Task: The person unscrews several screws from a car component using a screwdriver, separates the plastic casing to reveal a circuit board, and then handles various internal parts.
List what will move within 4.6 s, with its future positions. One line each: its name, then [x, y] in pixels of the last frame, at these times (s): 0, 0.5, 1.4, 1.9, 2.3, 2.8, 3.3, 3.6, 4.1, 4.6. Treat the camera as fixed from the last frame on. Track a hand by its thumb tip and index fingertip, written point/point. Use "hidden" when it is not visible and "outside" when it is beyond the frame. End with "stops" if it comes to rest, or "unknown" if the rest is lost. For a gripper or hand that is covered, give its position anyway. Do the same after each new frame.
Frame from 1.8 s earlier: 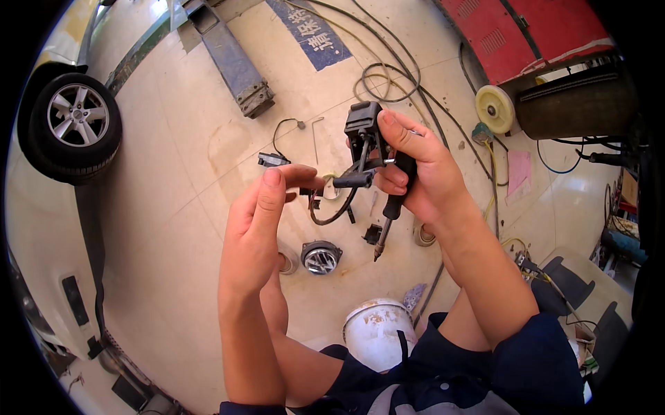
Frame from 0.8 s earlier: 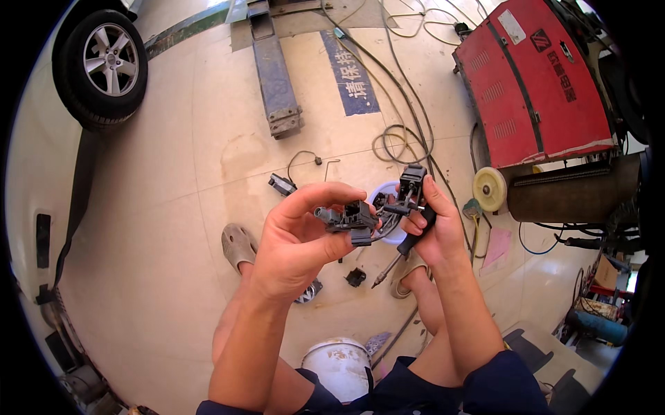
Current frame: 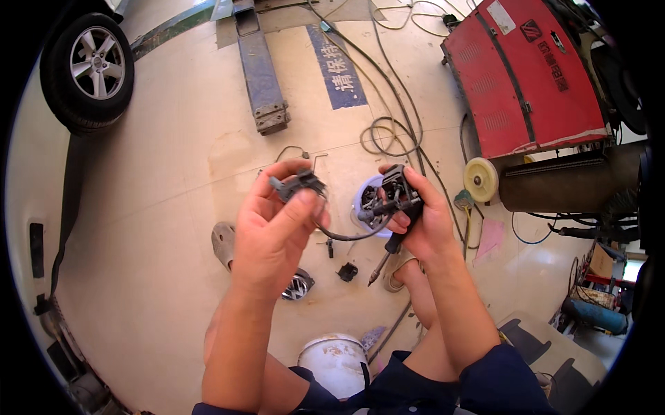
black plastic car component with cable and connector: [397, 189] [392, 186] [386, 202] [376, 212] [376, 209] [386, 205] [368, 210] [365, 212] [372, 211] [373, 211]
black-handled screwdriver: [394, 244] [394, 241] [391, 250] [399, 253] [395, 245] [400, 240] [397, 235] [399, 241] [396, 245] [387, 267]
left hand: [309, 192]/[307, 162] [292, 186]/[246, 150] [353, 232]/[358, 216] [350, 221]/[359, 212] [339, 211]/[339, 204] [355, 228]/[356, 217] [366, 226]/[337, 214] [343, 199]/[346, 202] [316, 197]/[317, 197] [384, 240]/[359, 194]
right hand: [411, 169]/[386, 170] [415, 168]/[385, 171] [405, 177]/[370, 183] [390, 179]/[383, 211] [392, 177]/[381, 197] [401, 179]/[378, 185] [387, 188]/[360, 194] [383, 189]/[367, 204] [391, 183]/[382, 213] [382, 190]/[356, 216]

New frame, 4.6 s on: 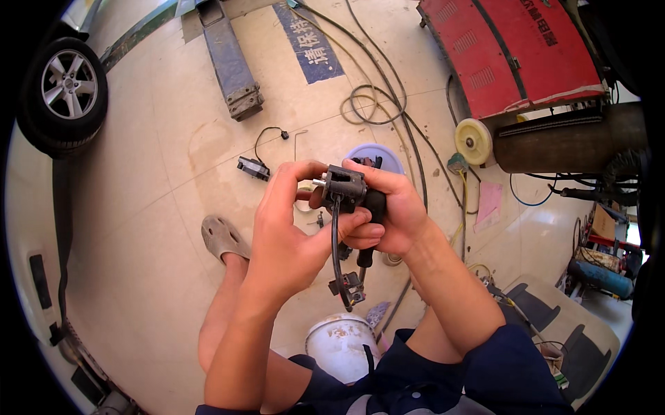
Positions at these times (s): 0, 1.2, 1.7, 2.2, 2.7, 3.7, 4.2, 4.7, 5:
black plastic car component with cable and connector: [344, 187] [308, 176] [330, 177] [327, 197] [330, 199] [293, 205] [284, 204] [288, 208] [330, 175]
black-handled screwdriver: [367, 249] [403, 241] [419, 220] [435, 225] [434, 242] [371, 251] [366, 255] [368, 253] [387, 221]
left hand: [361, 218]/[326, 169] [328, 196]/[287, 166] [345, 201]/[317, 165] [293, 193]/[325, 183] [286, 195]/[328, 174] [257, 212]/[293, 147] [242, 194]/[295, 148] [246, 197]/[297, 138] [278, 166]/[295, 143]
right hand: [353, 161]/[324, 194] [392, 202]/[369, 224] [379, 215]/[371, 216] [391, 229]/[388, 228] [392, 263]/[383, 248] [341, 254]/[357, 252] [339, 256]/[355, 255] [339, 254]/[341, 246] [349, 215]/[345, 213]

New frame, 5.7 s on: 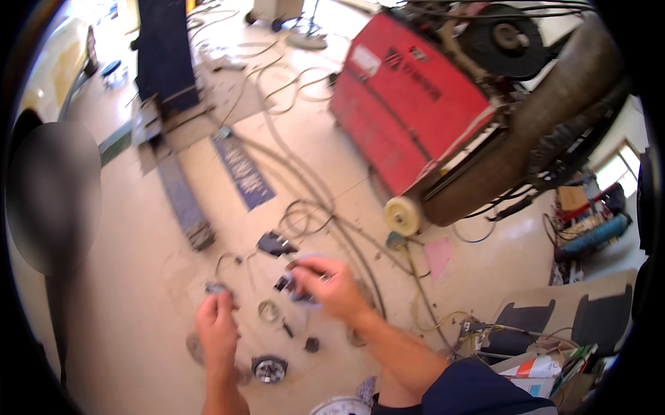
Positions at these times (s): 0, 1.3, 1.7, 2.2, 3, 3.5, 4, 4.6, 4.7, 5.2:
black plastic car component with cable and connector: [275, 245] [227, 289] [212, 287] [213, 289] [248, 288] [249, 286] [241, 286] [234, 285] [232, 286] [230, 291]
black-handled screwdriver: [324, 277] [305, 297] [324, 280] [336, 271] [296, 272] [291, 269] [299, 282] [312, 262] [298, 280] [312, 284]
left hand: [224, 292]/[235, 309] [210, 291]/[228, 295] [192, 289]/[222, 301] [197, 289]/[227, 304] [226, 289]/[256, 298] [226, 285]/[257, 296] [219, 287]/[250, 296] [216, 289]/[247, 296] [214, 290]/[244, 295] [211, 293]/[248, 296]
right hand: [296, 273]/[290, 269] [276, 288]/[274, 281] [341, 232]/[329, 226] [357, 221]/[359, 232] [345, 230]/[336, 224] [333, 229]/[323, 222] [337, 236]/[322, 221] [274, 267]/[273, 254] [267, 284]/[266, 275] [280, 283]/[276, 272]

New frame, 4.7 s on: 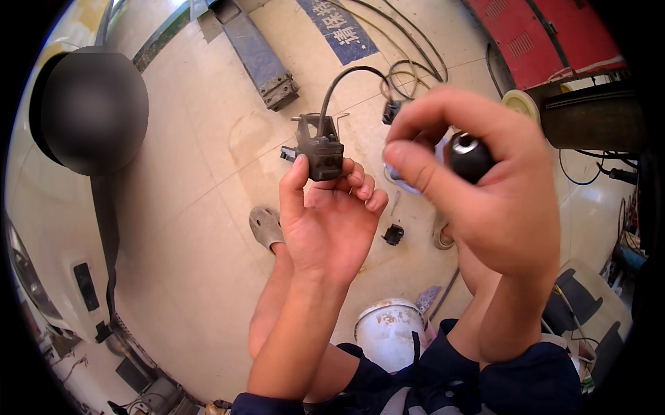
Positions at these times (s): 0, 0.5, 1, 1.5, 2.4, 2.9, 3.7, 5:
black plastic car component with cable and connector: [322, 150] [320, 159] [311, 159] [289, 171] [333, 186] [336, 178] [208, 195] [234, 170]
black-handled screwdriver: [469, 156] [533, 181] [404, 168] [403, 225] [471, 212] [447, 200] [377, 250] [379, 265]
left hand: [290, 157]/[342, 167] [283, 163]/[353, 170] [289, 172]/[339, 155] [296, 204]/[326, 139] [295, 221]/[358, 152] [307, 200]/[360, 151] [175, 195]/[210, 176] [212, 184]/[242, 181]
right hand: [404, 152]/[405, 133] [466, 154]/[453, 127] [368, 177]/[367, 152] [342, 168]/[334, 191] [370, 204]/[385, 167] [368, 170]/[388, 156] [364, 237]/[372, 233] [382, 304]/[381, 287]

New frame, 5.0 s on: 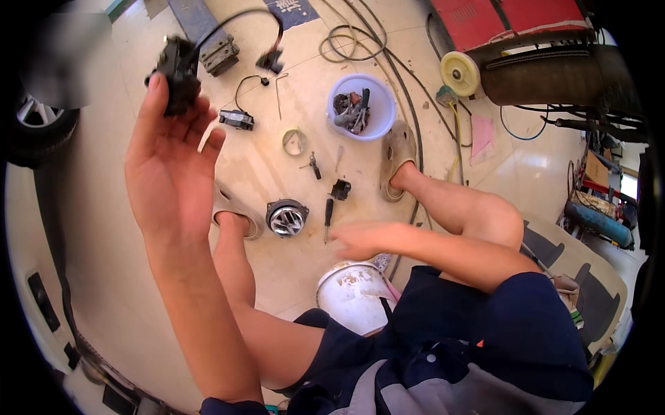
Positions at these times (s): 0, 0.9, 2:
black plastic car component with cable and connector: [177, 75] [218, 170] [248, 168]
black-handled screwdriver: [328, 216] [321, 227] hidden
left hand: [152, 89]/[183, 89] [222, 173]/[214, 178] [253, 166]/[239, 169]
right hand: [340, 257]/[334, 240] [316, 228]/[324, 228] [356, 259]/[354, 261]

